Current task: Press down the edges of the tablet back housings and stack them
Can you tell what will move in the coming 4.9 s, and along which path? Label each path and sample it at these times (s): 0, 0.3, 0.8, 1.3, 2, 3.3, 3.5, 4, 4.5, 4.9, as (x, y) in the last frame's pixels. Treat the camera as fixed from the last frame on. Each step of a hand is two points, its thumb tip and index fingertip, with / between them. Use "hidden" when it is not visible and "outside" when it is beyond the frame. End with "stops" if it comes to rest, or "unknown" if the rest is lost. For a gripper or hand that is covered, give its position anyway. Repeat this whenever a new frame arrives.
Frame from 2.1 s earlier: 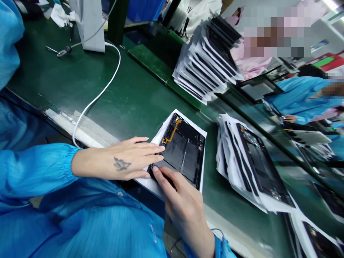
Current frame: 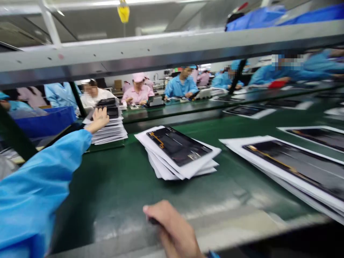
black tablet housing on white sheet: (177, 145) (175, 146) (175, 146) (158, 145) (127, 199) stops
thin black pry tool: (154, 221) (195, 165) hidden hidden outside outside outside outside outside outside
left hand: (118, 121)/(117, 113) (135, 166)/(150, 160) (134, 177)/(145, 173) (155, 145)/(153, 148) (85, 215)/(93, 197) (87, 238)/(90, 237) (90, 237)/(92, 240) (87, 234)/(88, 239) (81, 244)/(86, 243) (72, 257)/(86, 241)
right hand: (170, 212)/(155, 203) (200, 164)/(187, 165) (202, 167)/(193, 171) (162, 163)/(158, 170) outside (99, 241)/(92, 256) (99, 241)/(93, 256) (104, 245)/(92, 241) (101, 251)/(90, 247) (103, 247)/(88, 246)

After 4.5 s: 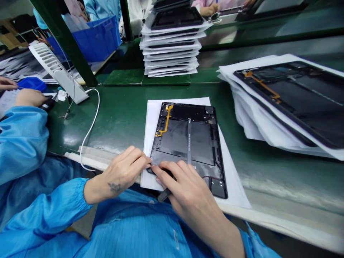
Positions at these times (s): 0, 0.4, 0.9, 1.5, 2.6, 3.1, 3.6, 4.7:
black tablet housing on white sheet: (188, 146) (186, 146) (179, 144) (175, 140) (175, 141) (180, 145) (180, 144) (179, 142)
thin black pry tool: (164, 195) (163, 194) hidden hidden hidden (200, 229) (226, 221) (222, 191)
left hand: (145, 163)/(149, 164) (138, 168)/(148, 163) (142, 172)/(152, 167) (157, 175)/(164, 154) (152, 173)/(161, 155) (145, 173)/(157, 167) (148, 174)/(160, 169) (147, 175)/(158, 171)
right hand: (165, 176)/(153, 169) (167, 175)/(151, 167) (179, 176)/(169, 158) (171, 174)/(157, 168) (180, 169)/(167, 155) (175, 200)/(167, 185) (192, 189)/(183, 183) (195, 176)/(186, 180)

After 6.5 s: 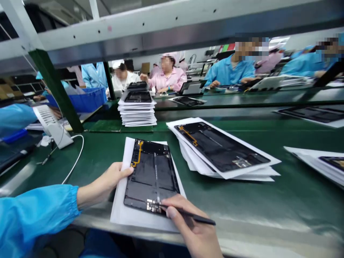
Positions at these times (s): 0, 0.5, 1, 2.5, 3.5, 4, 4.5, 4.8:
black tablet housing on white sheet: (152, 176) (136, 91) hidden (137, 100) stops
black tablet housing on white sheet: (218, 145) (218, 145) (218, 145) (153, 178) (152, 179) stops
thin black pry tool: (188, 214) hidden hidden (165, 246) (171, 244) (131, 225) (134, 226) (130, 229)
left hand: (138, 165)/(139, 167) (133, 84)/(131, 83) unknown

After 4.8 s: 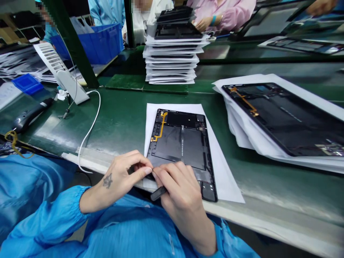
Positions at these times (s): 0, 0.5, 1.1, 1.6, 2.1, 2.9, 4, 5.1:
black tablet housing on white sheet: (181, 150) (181, 151) (183, 151) (185, 147) (194, 147) (200, 148) (185, 146) (187, 146)
thin black pry tool: (159, 193) (159, 201) (153, 199) hidden hidden hidden (183, 225) (176, 183)
left hand: (150, 166)/(150, 171) (141, 170)/(145, 171) (134, 172)/(143, 165) (139, 177)/(147, 170) (148, 175)/(157, 156) (149, 174)/(155, 158) (136, 173)/(148, 169) (141, 180)/(150, 175)
right hand: (162, 174)/(152, 178) (166, 180)/(149, 171) (162, 179)/(147, 169) (171, 185)/(162, 161) (165, 174)/(149, 168) (151, 175)/(152, 175) (163, 191)/(154, 182) (158, 175)/(151, 176)

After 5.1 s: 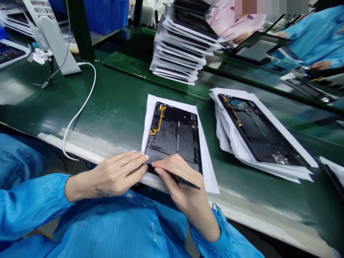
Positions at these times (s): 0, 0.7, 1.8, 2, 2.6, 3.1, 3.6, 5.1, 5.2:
black tablet housing on white sheet: (175, 141) (177, 143) (192, 147) (193, 147) (190, 147) (182, 145) (176, 144) (191, 149) (189, 146)
thin black pry tool: (176, 177) (198, 204) (208, 215) (199, 210) (197, 216) (185, 221) (184, 226) (168, 188) (169, 181)
left hand: (139, 171)/(147, 167) (157, 171)/(163, 166) (139, 154)/(133, 157) (141, 159)/(131, 160) (150, 168)/(141, 163) (145, 166)/(140, 162) (141, 165)/(140, 161) (136, 168)/(134, 171) (138, 167)/(135, 169)
right hand: (158, 168)/(151, 169) (175, 182)/(167, 179) (196, 191)/(184, 190) (192, 188)/(178, 189) (190, 190)/(178, 191) (187, 199)/(169, 199) (187, 205)/(167, 207) (180, 176)/(164, 175) (178, 174)/(165, 174)

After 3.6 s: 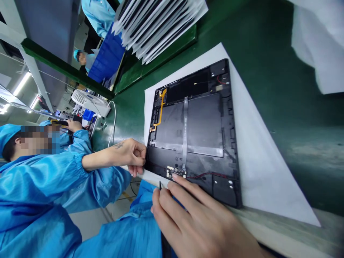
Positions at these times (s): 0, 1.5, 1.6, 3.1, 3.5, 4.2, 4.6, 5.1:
black tablet housing on white sheet: (188, 133) (177, 129) (173, 126) hidden (128, 5) stops
black tablet housing on white sheet: hidden hidden hidden hidden hidden hidden outside (250, 66)
thin black pry tool: (163, 229) (175, 191) (176, 182) (212, 174) (303, 138) hidden hidden (249, 196)
left hand: (144, 166)/(141, 163) (146, 170)/(150, 173) (148, 169)/(151, 171) unknown
right hand: (166, 207)/(156, 206) (187, 175)/(166, 175) (184, 172)/(169, 174) (201, 151)/(207, 159) unknown

